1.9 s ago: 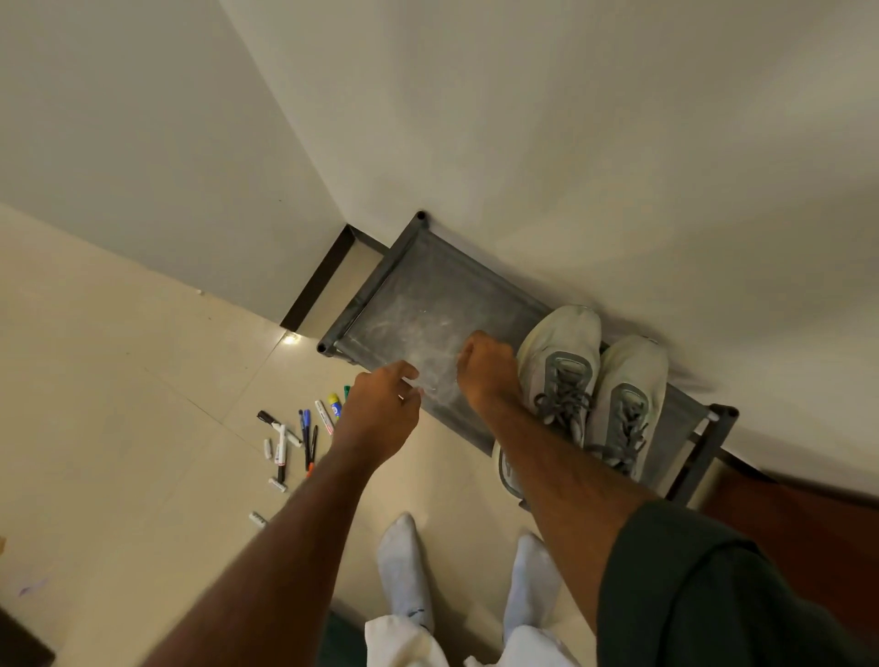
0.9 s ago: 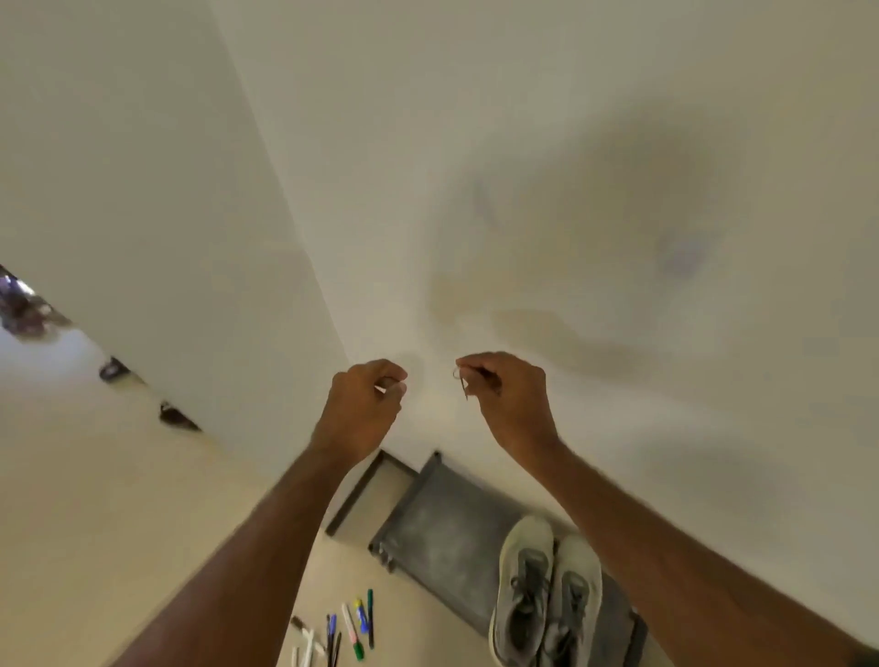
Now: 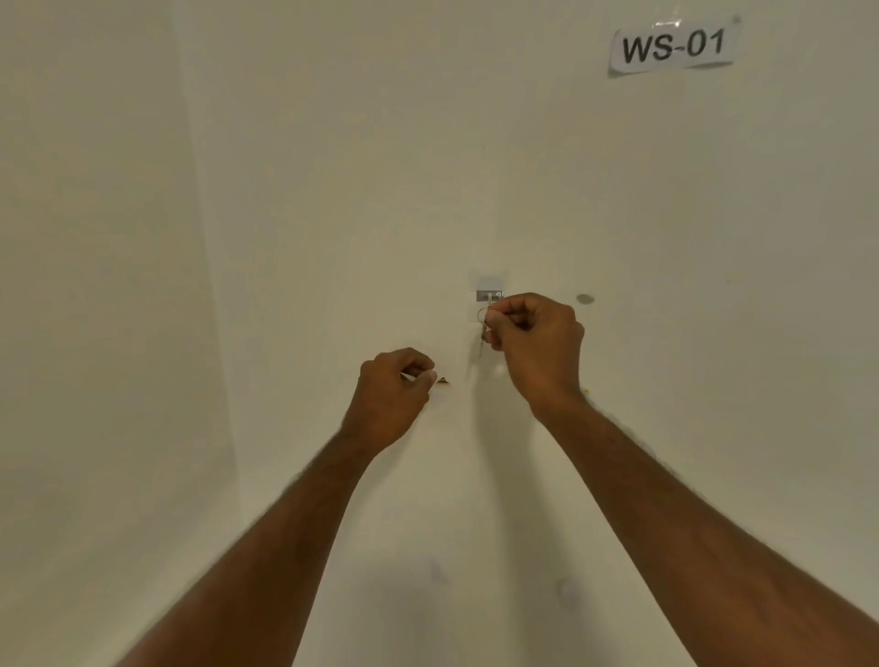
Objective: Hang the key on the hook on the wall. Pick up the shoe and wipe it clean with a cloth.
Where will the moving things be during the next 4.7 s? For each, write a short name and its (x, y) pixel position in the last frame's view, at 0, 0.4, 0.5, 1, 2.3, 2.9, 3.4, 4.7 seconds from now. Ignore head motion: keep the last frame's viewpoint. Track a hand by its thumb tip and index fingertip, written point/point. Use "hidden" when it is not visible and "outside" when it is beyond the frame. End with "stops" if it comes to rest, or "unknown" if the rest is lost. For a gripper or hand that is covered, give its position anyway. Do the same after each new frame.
left hand: (428, 371)/(432, 373) (440, 355)/(437, 364) (441, 355)/(438, 364) (446, 377)/(443, 385) outside outside outside outside
right hand: (493, 317)/(491, 316) (500, 305)/(496, 304) (499, 306)/(495, 305) (512, 354)/(505, 356) outside outside outside outside

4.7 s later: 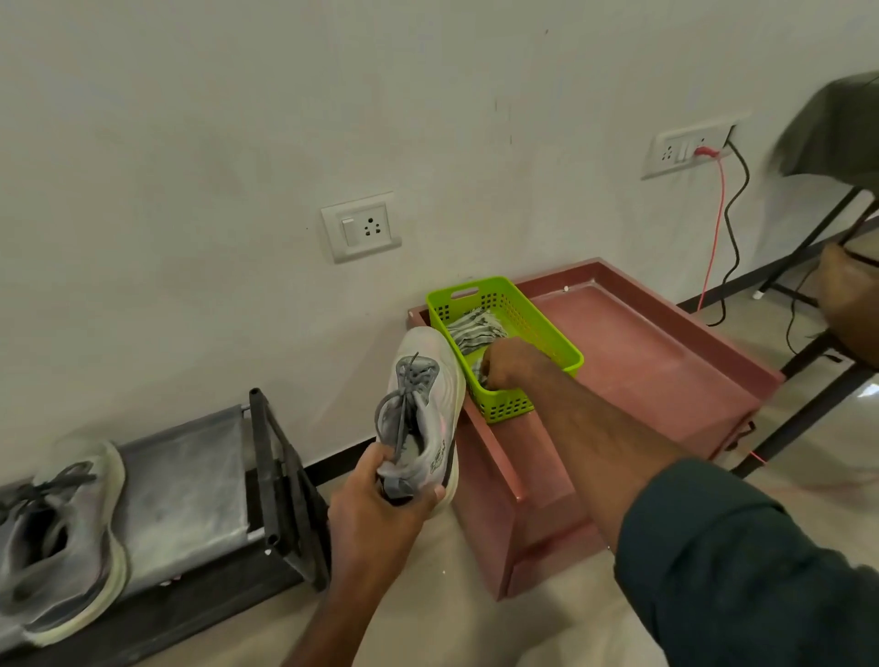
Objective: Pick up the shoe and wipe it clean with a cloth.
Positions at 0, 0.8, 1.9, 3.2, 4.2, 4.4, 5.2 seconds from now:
gray sneaker with cream sole: (423, 413) (434, 441) (401, 458) (393, 475) (404, 464) (390, 469) (392, 471)
green and white checked cloth: (482, 369) (501, 353) (432, 420) (403, 457) (478, 385) (404, 446) (455, 388)
left hand: (444, 494)/(413, 473) (429, 464)/(399, 462) (372, 449)/(382, 455) (351, 461)/(366, 482) (353, 467)/(368, 482) (348, 462)/(364, 475) (351, 466)/(367, 475)
right hand: (490, 385)/(492, 373) (507, 347)/(507, 331) (452, 466)/(416, 420) (440, 499)/(396, 465) (493, 415)/(475, 392) (448, 486)/(404, 462) (476, 413)/(464, 397)

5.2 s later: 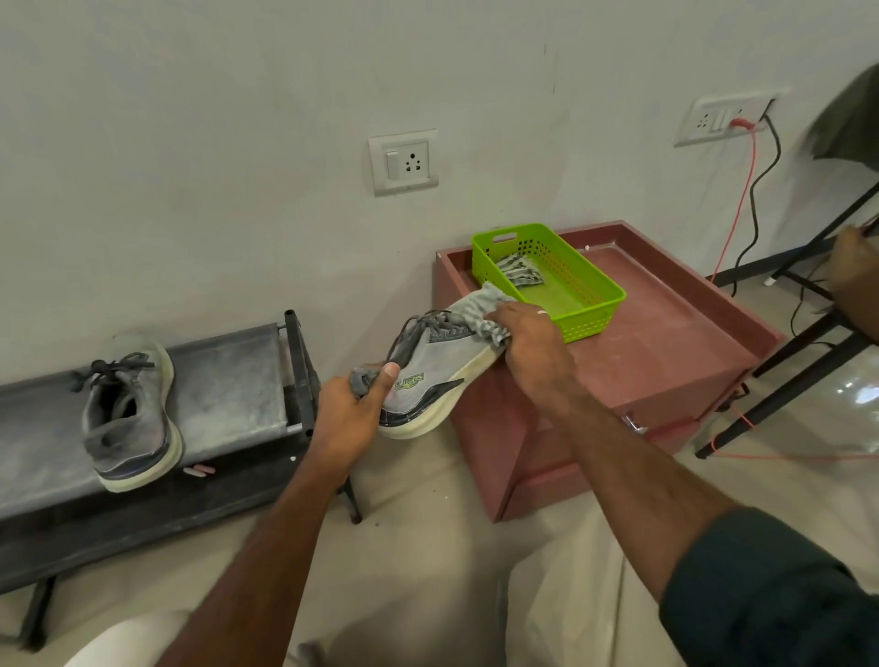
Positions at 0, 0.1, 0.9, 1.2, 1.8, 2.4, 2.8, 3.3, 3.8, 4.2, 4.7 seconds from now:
gray sneaker with cream sole: (430, 367) (433, 363) (426, 361) (417, 354) (437, 334) (431, 337) (414, 367) (406, 368) (467, 366) (453, 368) (436, 339)
green and white checked cloth: (483, 314) (504, 308) (444, 344) (444, 370) (419, 382) (417, 389) (464, 342) (438, 366) (545, 338) (528, 338) (512, 376)
left hand: (391, 364)/(403, 377) (389, 362)/(402, 375) (398, 351)/(404, 391) (376, 346)/(393, 378) (382, 344)/(408, 365) (379, 340)/(406, 370) (371, 360)/(393, 379) (373, 366)/(390, 387) (407, 356)/(407, 339) (421, 360)/(379, 373) (479, 365)/(448, 363)
right hand: (500, 338)/(490, 324) (510, 335)/(496, 315) (464, 389)/(433, 353) (470, 391)/(442, 359) (451, 423)/(400, 403) (457, 429)/(402, 410) (488, 379)/(444, 355) (485, 386)/(443, 366) (567, 368)/(533, 340) (544, 364)/(516, 337) (511, 389)/(490, 374)

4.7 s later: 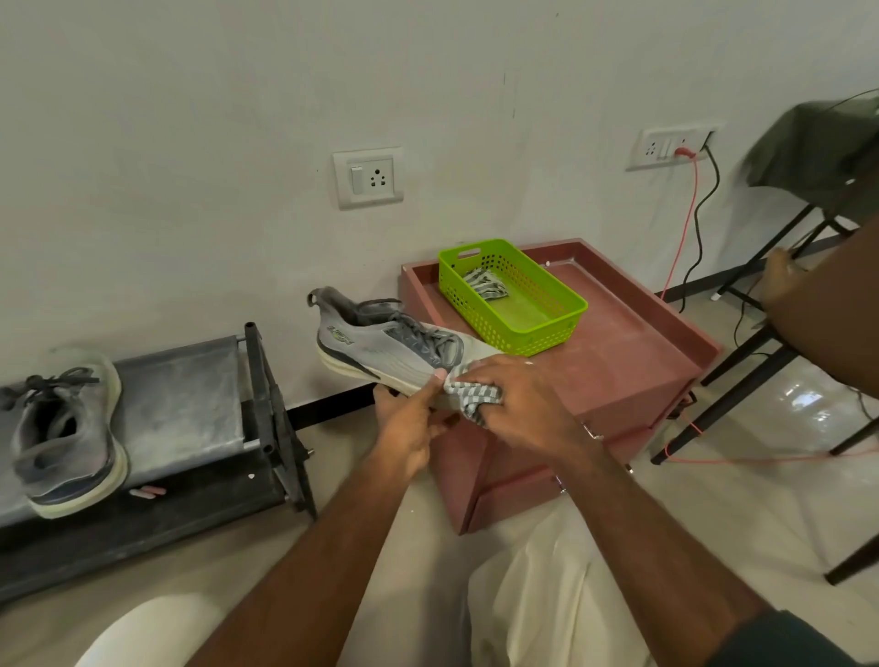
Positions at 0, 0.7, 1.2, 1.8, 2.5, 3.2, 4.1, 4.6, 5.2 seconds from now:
gray sneaker with cream sole: (398, 352) (392, 344) (413, 356) (409, 354) (421, 347) (423, 354) (449, 373) (441, 362) (462, 360)
green and white checked cloth: (471, 388) (463, 367) (481, 386) (485, 389) (504, 373) (485, 404) (525, 398) (511, 399) (503, 383)
left hand: (441, 377)/(411, 375) (411, 379)/(397, 374) (417, 398)/(345, 346) (412, 423)/(423, 375) (418, 386)/(435, 366) (414, 394)/(431, 372) (406, 394)/(432, 370) (408, 395)/(414, 357) (416, 388)/(421, 353)
right hand: (470, 401)/(450, 386) (474, 397)/(455, 367) (493, 418)/(467, 393) (514, 423)/(467, 391) (528, 389)/(500, 361) (506, 411)/(477, 396) (514, 381)/(503, 383) (512, 400)/(499, 376) (492, 387)/(486, 361)

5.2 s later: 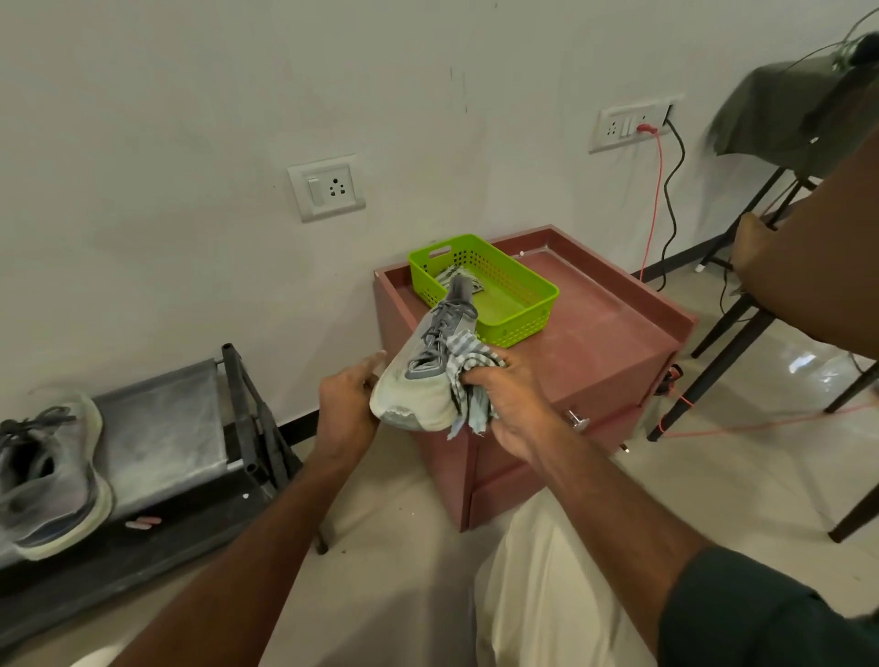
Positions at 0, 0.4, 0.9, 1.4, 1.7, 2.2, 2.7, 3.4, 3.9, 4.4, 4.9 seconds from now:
gray sneaker with cream sole: (430, 360) (429, 348) (420, 325) (413, 320) (403, 345) (398, 349) (410, 352) (416, 355) (412, 354) (413, 356) (408, 339)
green and white checked cloth: (471, 378) (463, 372) (396, 394) (393, 386) (460, 343) (449, 349) (471, 323) (413, 358) (425, 349) (432, 346) (410, 353)
left hand: (389, 393)/(389, 357) (420, 442)/(401, 381) (385, 413)/(382, 387) (375, 410)/(374, 384) (376, 419)/(367, 390) (368, 421)/(362, 395) (374, 427)/(368, 401) (371, 430)/(373, 405) (374, 438)/(377, 410) (369, 435)/(375, 407) (366, 424)/(362, 396)
right hand: (461, 383)/(452, 358) (452, 376)/(447, 354) (424, 411)/(380, 374) (427, 403)/(382, 368) (481, 364)/(456, 322) (466, 361)/(445, 321) (489, 351)/(467, 308) (423, 362)/(402, 341) (437, 366)/(413, 346) (443, 368)/(418, 343) (424, 367)/(398, 348)

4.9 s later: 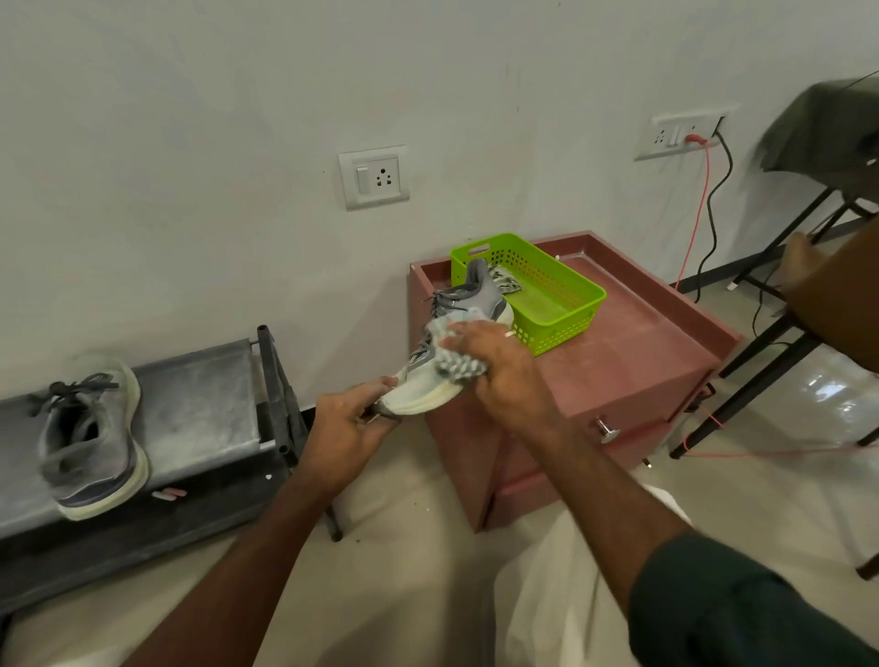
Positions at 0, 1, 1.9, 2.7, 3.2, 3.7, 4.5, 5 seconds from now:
gray sneaker with cream sole: (452, 334) (474, 331) (470, 342) (473, 351) (516, 338) (478, 360) (498, 353) (503, 358)
green and white checked cloth: (455, 348) (433, 368) (450, 381) (560, 334) (462, 352) (549, 345) (462, 380) (460, 388)
left hand: (404, 416)/(403, 387) (407, 403)/(406, 367) (403, 413)/(398, 372) (400, 413)/(403, 374) (417, 392)/(425, 355) (413, 404)/(426, 365) (409, 397)/(424, 367) (413, 392)/(426, 374)
right hand: (468, 363)/(442, 342) (455, 393)/(417, 358) (488, 389)/(448, 360) (561, 349)/(547, 310) (488, 358)/(461, 324) (566, 362)/(548, 327) (486, 393)/(457, 364) (477, 401)/(449, 372)

